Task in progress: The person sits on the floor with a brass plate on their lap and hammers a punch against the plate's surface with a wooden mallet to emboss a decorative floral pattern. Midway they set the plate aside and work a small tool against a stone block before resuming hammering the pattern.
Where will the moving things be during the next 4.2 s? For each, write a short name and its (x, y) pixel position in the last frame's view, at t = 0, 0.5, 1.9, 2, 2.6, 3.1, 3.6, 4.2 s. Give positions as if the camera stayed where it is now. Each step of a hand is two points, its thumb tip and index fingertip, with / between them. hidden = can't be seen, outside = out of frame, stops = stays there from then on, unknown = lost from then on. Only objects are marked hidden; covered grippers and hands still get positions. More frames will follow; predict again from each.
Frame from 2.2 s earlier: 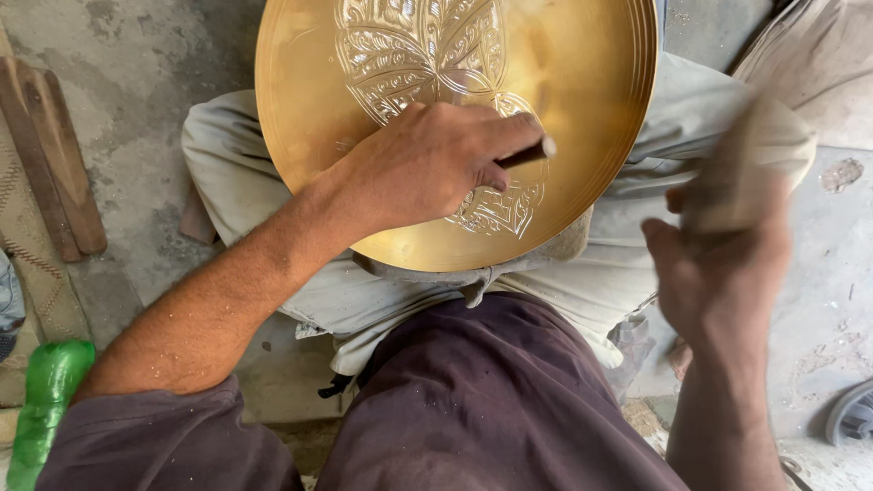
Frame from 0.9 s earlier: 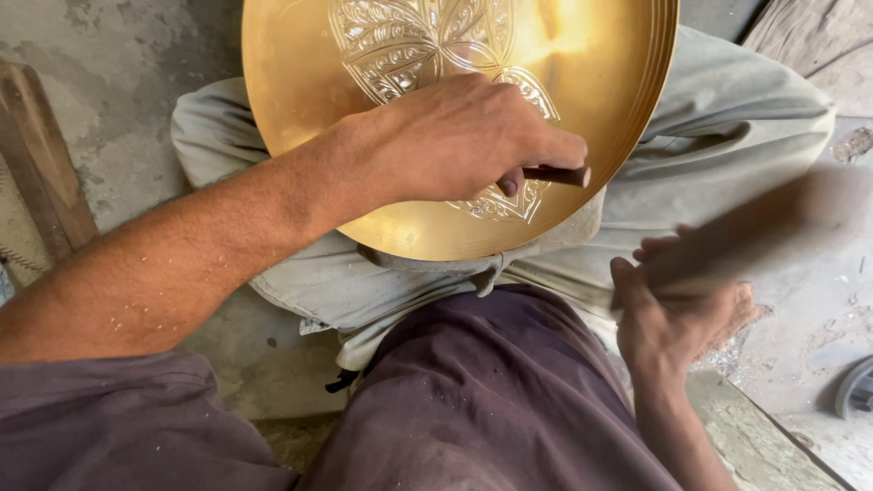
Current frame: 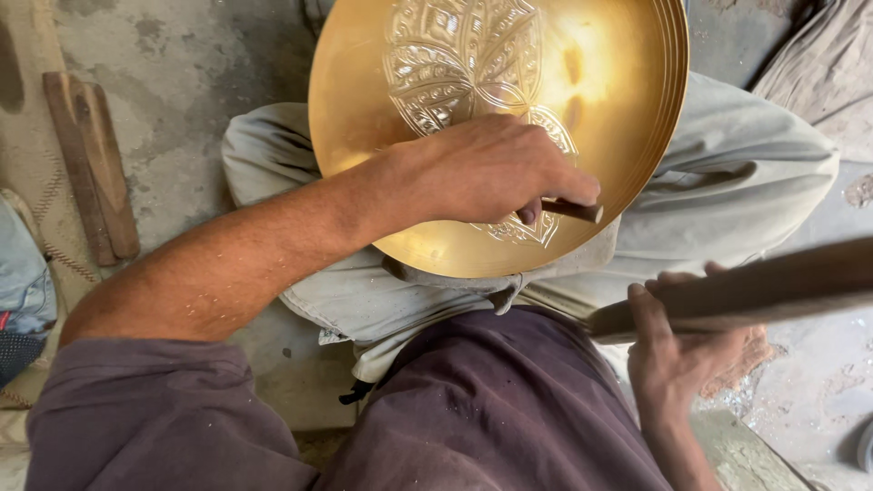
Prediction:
wooden mallet stick: (750, 293) (752, 269) (768, 146) (761, 115) (692, 51) (721, 39) (824, 63) (771, 103)
small metal punch: (570, 209) (563, 195) (488, 127) (488, 125) (494, 138) (513, 145) (529, 150) (546, 163)
left hand: (537, 186)/(568, 210) (535, 190)/(569, 191) (512, 142)/(489, 99) (514, 140)/(490, 100) (517, 148)/(500, 129) (528, 158)/(515, 139) (538, 173)/(534, 136) (555, 185)/(555, 148)
right hand: (645, 287)/(705, 266) (647, 274)/(700, 246) (717, 217)/(769, 165) (747, 187)/(803, 130) (764, 49)/outside (749, 69)/(734, 4) (735, 118)/(766, 39) (787, 142)/(806, 103)

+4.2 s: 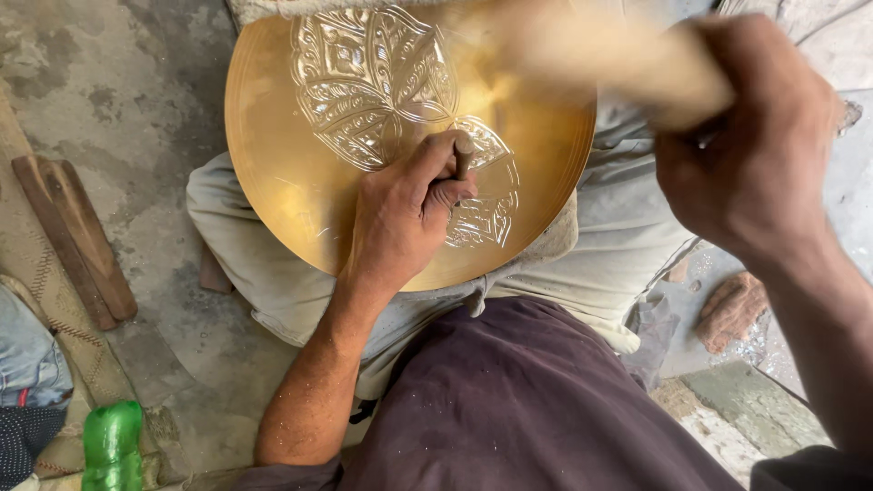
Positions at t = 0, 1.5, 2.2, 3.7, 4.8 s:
wooden mallet stick: (648, 68) (729, 115) (653, 177) (708, 84) (346, 69)
small metal punch: (462, 161) (474, 180) (473, 195) (227, 252) (325, 224)
left hand: (476, 179)/(466, 146) (466, 193)/(478, 160) (469, 200)/(483, 171) (264, 241)/(246, 246) (348, 207)/(325, 218)
right hand: (673, 101)/(674, 63) (686, 154)/(693, 129) (678, 177)/(663, 151) (649, 154)/(673, 103) (294, 67)/(260, 59)

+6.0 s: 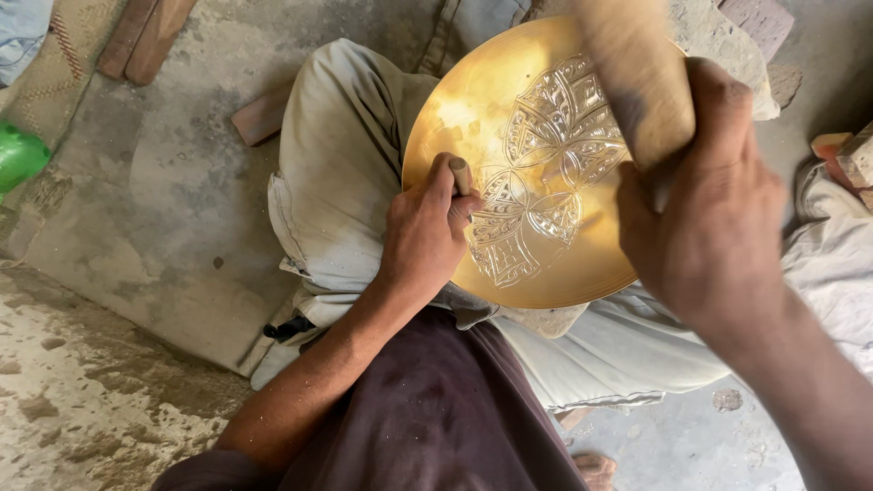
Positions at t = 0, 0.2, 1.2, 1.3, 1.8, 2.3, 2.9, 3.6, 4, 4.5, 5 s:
wooden mallet stick: (644, 89) (623, 141) (634, 157) (619, 96) (624, 176) (599, 180) (608, 134) (643, 205) (636, 189) (625, 196) (622, 197)
small metal punch: (462, 180) (465, 180) (461, 191) (461, 191) (456, 200) (458, 220) (466, 215) (475, 218) (475, 211) (474, 230) (467, 239)
left hand: (479, 195)/(461, 187) (480, 197)/(462, 188) (480, 206)/(463, 201) (479, 206)/(462, 202) (479, 213)/(459, 209) (481, 224)/(455, 215) (491, 226)/(466, 207) (489, 228)/(474, 215) (492, 228)/(473, 201) (498, 237)/(473, 219) (495, 248)/(466, 231)
right hand: (646, 148)/(670, 82) (662, 135)/(640, 97) (643, 132)/(634, 111) (660, 140)/(666, 87) (628, 169)/(621, 145) (604, 155)/(612, 132) (667, 169)/(666, 121) (655, 197)/(658, 177) (706, 202)/(667, 169) (652, 177)/(639, 159) (658, 170)/(641, 156)

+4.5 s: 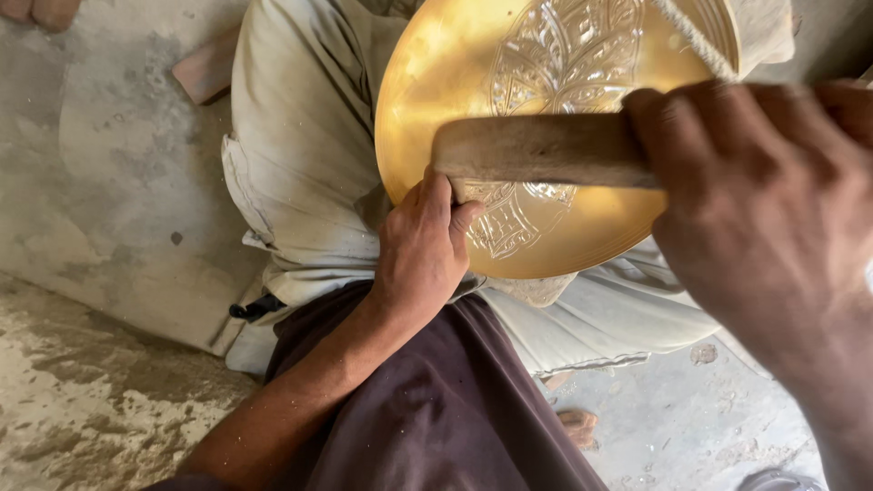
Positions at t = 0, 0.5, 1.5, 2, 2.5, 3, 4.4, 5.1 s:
wooden mallet stick: (628, 150) (624, 151) (614, 165) (648, 174) (622, 167) (615, 132) (615, 151) (616, 119)
small metal punch: (457, 192) (449, 202) (449, 215) (470, 197) (465, 211) (464, 207) (469, 218) (468, 216)
left hand: (483, 200)/(456, 180) (479, 211)/(448, 193) (478, 221)/(451, 209) (496, 212)/(469, 195) (492, 222)/(466, 200) (493, 224)/(466, 204) (496, 228)/(467, 219) (500, 235)/(470, 234)
right hand: (659, 126)/(646, 105) (667, 118)/(648, 102) (647, 141)/(643, 109) (710, 175)/(683, 145) (670, 158)/(654, 140) (675, 112)/(643, 89) (646, 120)/(629, 110) (636, 106)/(633, 95)

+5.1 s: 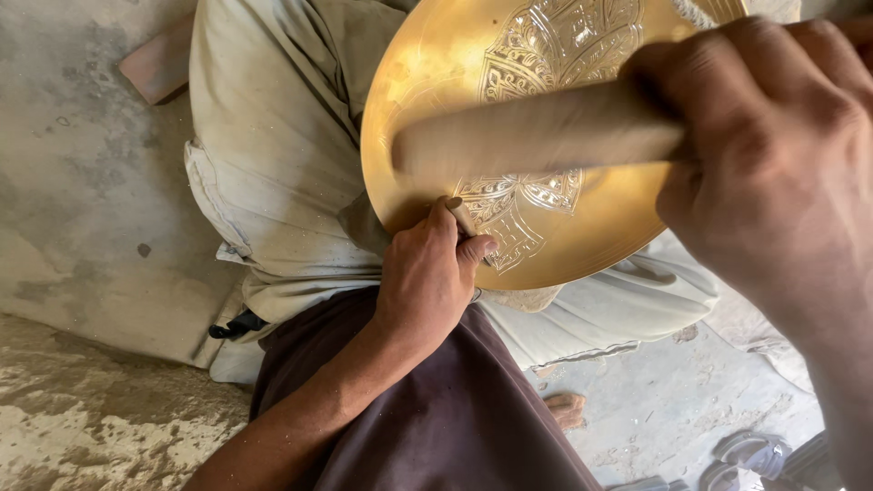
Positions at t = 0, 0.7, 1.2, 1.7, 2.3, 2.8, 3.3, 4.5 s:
wooden mallet stick: (628, 123) (620, 152) (612, 83) (683, 221) (669, 354) (646, 340) (699, 362) (743, 306)
small metal punch: (462, 220) (468, 224) (469, 226) (408, 209) (359, 149) (396, 164) (592, 228) (591, 230)
engraved brass plate: (555, 106) (555, 106) (555, 106) (555, 106) (551, 134) (571, 153) (544, 147) (544, 147)
left hand: (497, 240)/(466, 239) (499, 243)/(469, 242) (501, 246)/(471, 239) (437, 220)/(423, 213) (390, 143)/(381, 139) (423, 179)/(414, 166) (580, 254)/(607, 217) (571, 250)/(595, 225)
right hand: (650, 109)/(647, 96) (665, 121)/(656, 116) (659, 117)/(646, 113) (727, 205)/(732, 185) (625, 343)/(642, 341) (610, 329)/(623, 332) (628, 370)/(670, 356) (666, 318)/(714, 309)

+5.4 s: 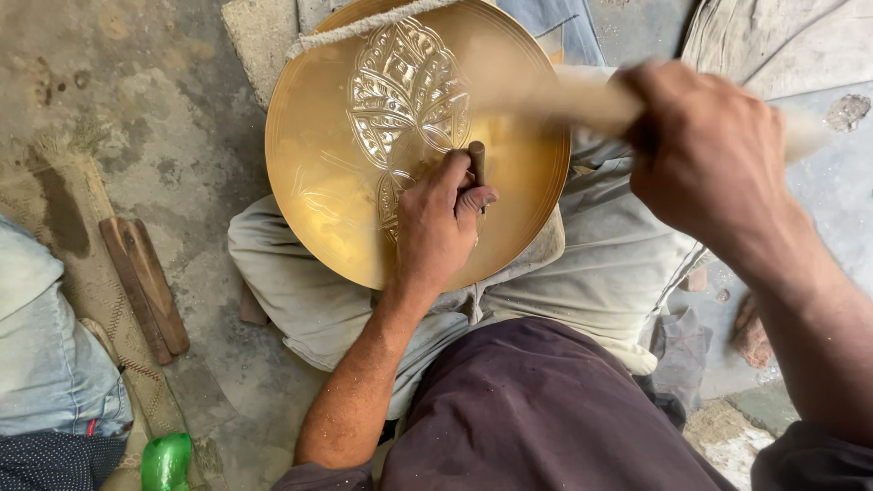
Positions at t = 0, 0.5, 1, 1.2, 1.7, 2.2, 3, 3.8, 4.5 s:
wooden mallet stick: (634, 106) (638, 72) (662, 68) (638, 85) (650, 148) (656, 189) (647, 107) (652, 161) (642, 191)
small metal punch: (477, 166) (481, 171) (483, 177) (486, 180) (498, 185) (516, 193) (485, 189) (482, 198) (490, 203)
left hand: (502, 186)/(475, 174) (505, 194)/(476, 176) (507, 200)/(476, 188) (507, 202)/(478, 189) (510, 212)/(496, 178) (514, 213)/(518, 183) (499, 213)/(486, 180) (500, 214)/(475, 201) (499, 227)/(484, 201)
right hand: (647, 116)/(638, 94) (653, 133)/(662, 87) (653, 132)/(677, 86) (655, 134)/(663, 82) (679, 161)/(678, 119) (672, 217)/(689, 189) (645, 170)/(671, 118) (644, 160)/(654, 139) (652, 192)/(650, 173)

